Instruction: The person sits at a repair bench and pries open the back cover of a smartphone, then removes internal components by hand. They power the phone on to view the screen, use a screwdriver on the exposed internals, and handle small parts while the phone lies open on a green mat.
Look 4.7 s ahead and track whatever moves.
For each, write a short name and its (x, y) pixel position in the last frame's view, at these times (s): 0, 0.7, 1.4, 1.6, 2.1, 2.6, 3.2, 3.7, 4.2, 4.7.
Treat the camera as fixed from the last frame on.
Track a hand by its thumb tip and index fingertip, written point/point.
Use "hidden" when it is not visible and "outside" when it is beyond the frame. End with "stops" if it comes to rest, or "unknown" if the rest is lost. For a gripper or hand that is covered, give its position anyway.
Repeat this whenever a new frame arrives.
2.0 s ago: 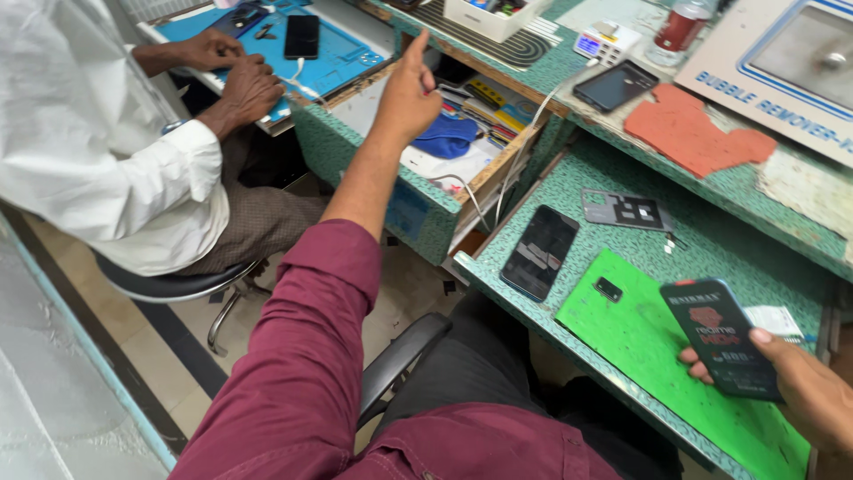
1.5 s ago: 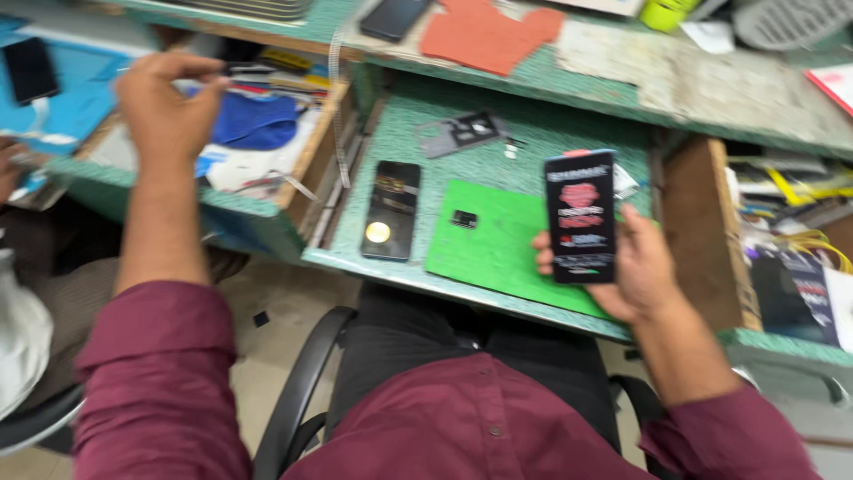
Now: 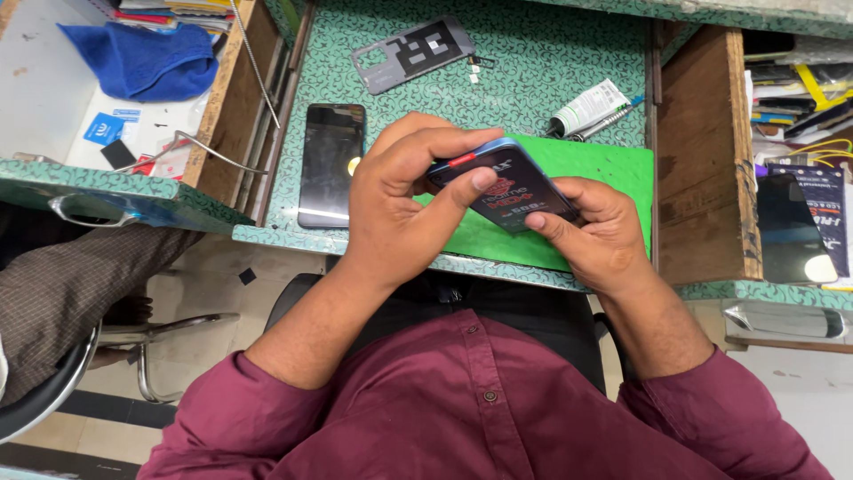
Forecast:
smartphone with back cover removed: (507, 185) (500, 198) (519, 205) (515, 197) stops
silver precision screwdriver: (602, 123) (602, 123) (602, 123) (602, 123) (602, 123) (602, 123) (597, 118) (584, 114) (589, 111) (594, 69)
left hand: (489, 178)/(489, 142) (435, 216)/(455, 174) (399, 162)/(401, 129) (371, 153)/(380, 125) (407, 184)/(416, 143) (419, 123)/(423, 96) (433, 80)/(431, 72) (436, 91)/(433, 86) (431, 74)/(429, 71) (467, 52)/(449, 60)
right hand: (532, 221)/(530, 192) (554, 215)/(530, 191) (548, 252)/(535, 208) (568, 234)/(559, 201) (643, 104)/(628, 87) (638, 109)/(633, 85) (624, 130)/(617, 112) (601, 121)/(596, 100) (599, 118)/(590, 99) (610, 61)/(613, 49)

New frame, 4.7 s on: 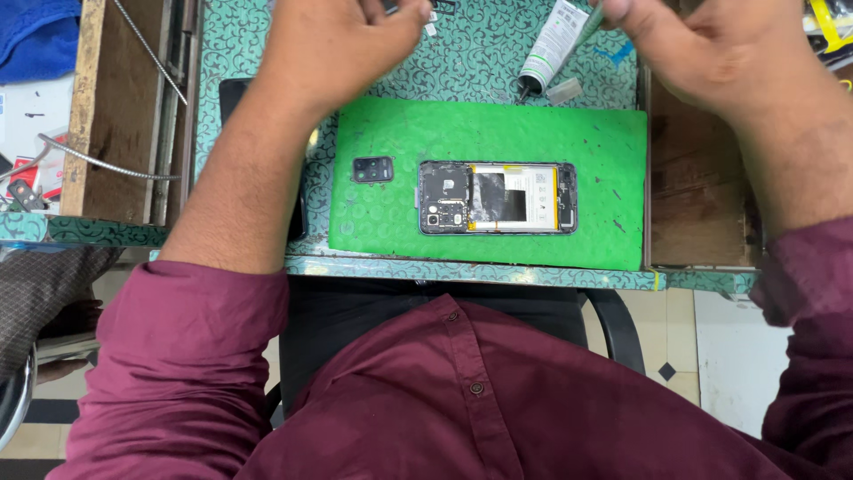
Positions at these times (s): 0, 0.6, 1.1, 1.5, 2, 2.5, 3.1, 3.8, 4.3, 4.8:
silver precision screwdriver: (586, 32) (531, 5) outside outside (547, 14) (535, 60) (464, 168) (450, 176) (434, 185) (446, 201)
left hand: (422, 13)/(399, 24) (465, 39)/(460, 34) (484, 35)/outside (473, 49)/(477, 9) (454, 87)/(441, 56) (443, 133)/(399, 79) (404, 180)/(405, 164) (400, 178)/(408, 169) (365, 48)/(382, 44) (111, 47)/(130, 51)
right hand: (608, 22)/(612, 3) outside outside outside outside (528, 74)/(526, 21) (462, 191)/(461, 142) (449, 203)/(441, 175) (443, 204)/(415, 176) (451, 217)/(410, 180)

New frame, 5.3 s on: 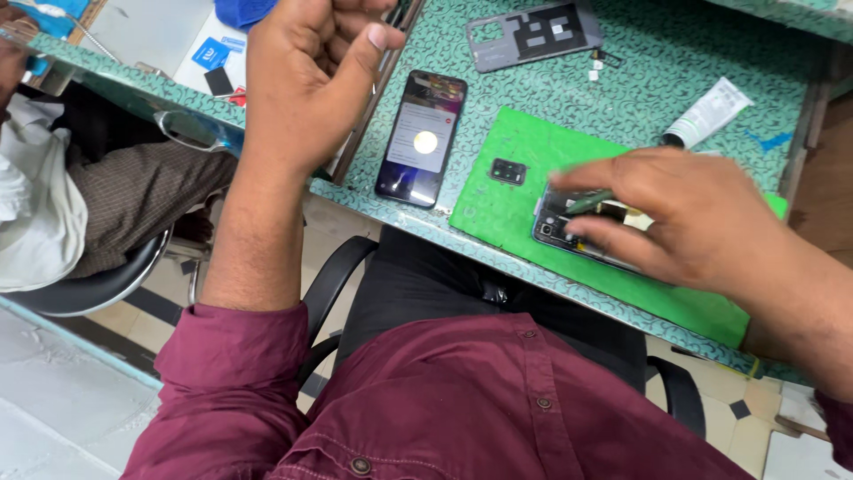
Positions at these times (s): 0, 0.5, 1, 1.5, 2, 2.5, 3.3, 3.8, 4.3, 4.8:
silver precision screwdriver: (588, 203) (682, 135) (682, 126) (692, 116) (690, 116) (685, 121) (689, 115) (691, 115) (700, 113) (705, 116)
small black camera lens cover: (508, 172) (508, 172) (514, 174) (514, 172) (501, 182) (498, 182) (562, 194) (571, 216) (561, 218) (559, 217)
left hand: (375, 34)/(379, 17) (496, 182)/(509, 149) (499, 185)/(507, 161) (501, 190)/(499, 160) (494, 195)/(502, 161) (493, 194)/(498, 168) (544, 218)/(552, 185) (552, 235)/(563, 205) (551, 240)/(565, 208) (544, 235)/(559, 204)
right hand: (581, 228)/(570, 187) (655, 159)/(685, 102) (666, 145)/(684, 82) (675, 130)/(695, 64) (674, 131)/(691, 62) (671, 136)/(687, 63) (672, 129)/(696, 34) (680, 125)/(708, 23) (683, 127)/(723, 26) (688, 132)/(723, 30)

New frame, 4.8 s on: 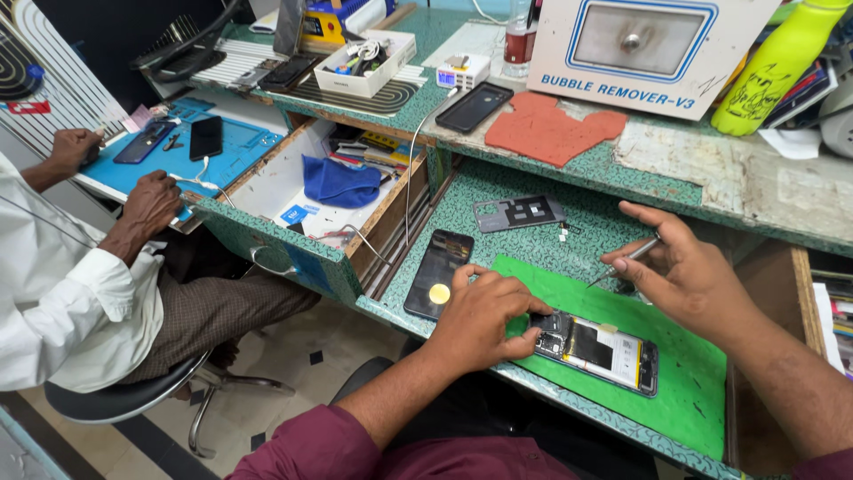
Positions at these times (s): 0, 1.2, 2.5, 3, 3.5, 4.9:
silver precision screwdriver: (630, 257) (634, 256) (626, 263) (618, 273) (613, 300) hidden
small black camera lens cover: (544, 323) (540, 337) (544, 342) hidden hidden hidden
left hand: (534, 336)/(542, 312) (524, 348)/(535, 329) (539, 352)/(547, 333) (542, 350)/(550, 340) (543, 350)/(541, 345) (541, 355)/(553, 300)
right hand: (622, 267)/(627, 210) (625, 269)/(629, 210) (619, 272)/(615, 266) (621, 274)/(617, 271) (609, 315)/(587, 300) (566, 358)/(574, 312)

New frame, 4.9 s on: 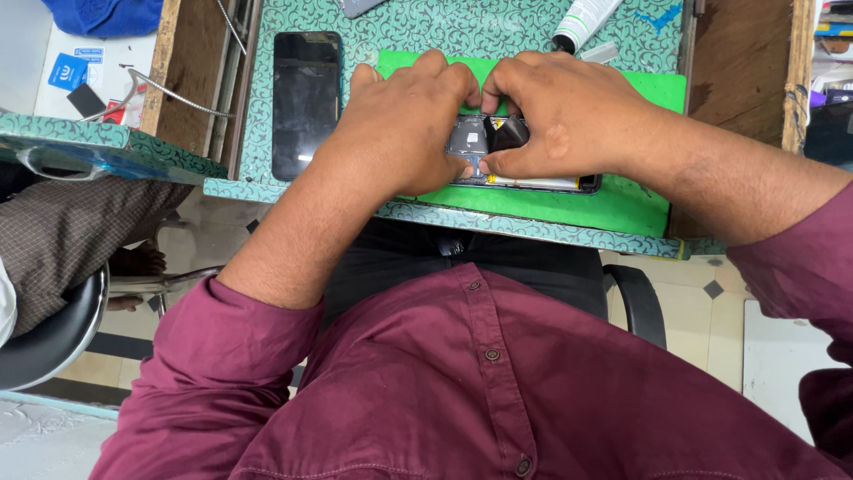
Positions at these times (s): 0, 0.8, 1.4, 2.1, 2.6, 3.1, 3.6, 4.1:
smartphone with back cover removed: (513, 152) (526, 146) (540, 134) (519, 140) stops
silver precision screwdriver: hidden (534, 91) (555, 60) (576, 28) outside outside outside outside
small black camera lens cover: hidden (475, 157) (467, 152) (461, 146) (465, 149) stops
left hand: (464, 177)/(467, 97) (471, 154)/(476, 72) (493, 137)/(489, 95) (468, 151)/(456, 94) (485, 152)/(445, 93) (432, 39)/(425, 24) (427, 18)/(426, 16) (428, 12)/(434, 6)
right hand: (494, 172)/(498, 104) (499, 155)/(509, 110) (510, 153)/(507, 125) (537, 73)/(543, 55) (563, 24)/(567, 8) outside outside outside

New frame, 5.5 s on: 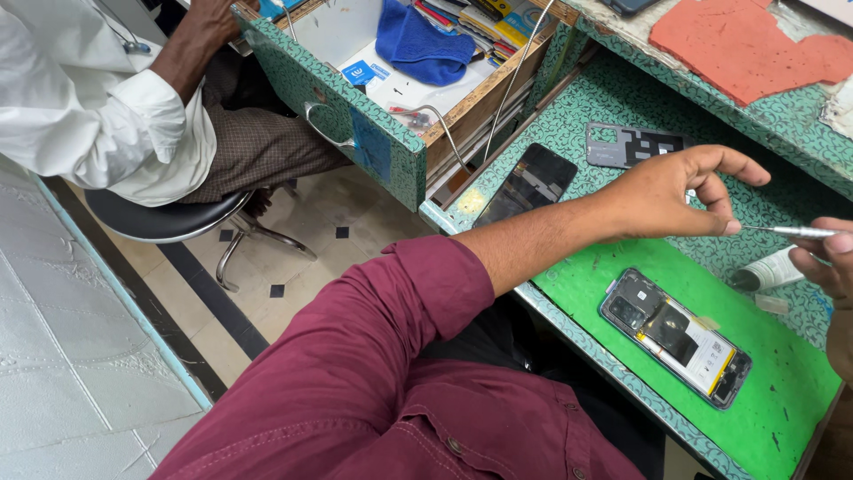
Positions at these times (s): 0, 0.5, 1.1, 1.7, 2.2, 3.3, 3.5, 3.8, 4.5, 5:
silver precision screwdriver: (800, 232) (802, 236) (794, 246) (787, 275) (748, 292) (707, 319) (729, 304) (747, 284) (719, 298) (724, 303)
left hand: (736, 235)/(763, 178) (734, 239)/(762, 181) (728, 253)/(758, 211) (699, 290)/(682, 252) (651, 306)/(656, 284) (628, 327)/(637, 309) (617, 316)/(637, 292) (619, 320)/(659, 270) (619, 311)/(664, 259) (595, 215)/(624, 199)
right hand: (834, 236)/(824, 238) (831, 244)/(832, 239) (822, 244)/(809, 249) (771, 281)/(808, 243) (726, 307)/(749, 261) (694, 335)/(695, 288) (710, 317)/(719, 270) (728, 289)/(747, 239) (692, 303)/(709, 271) (727, 316)/(717, 266)

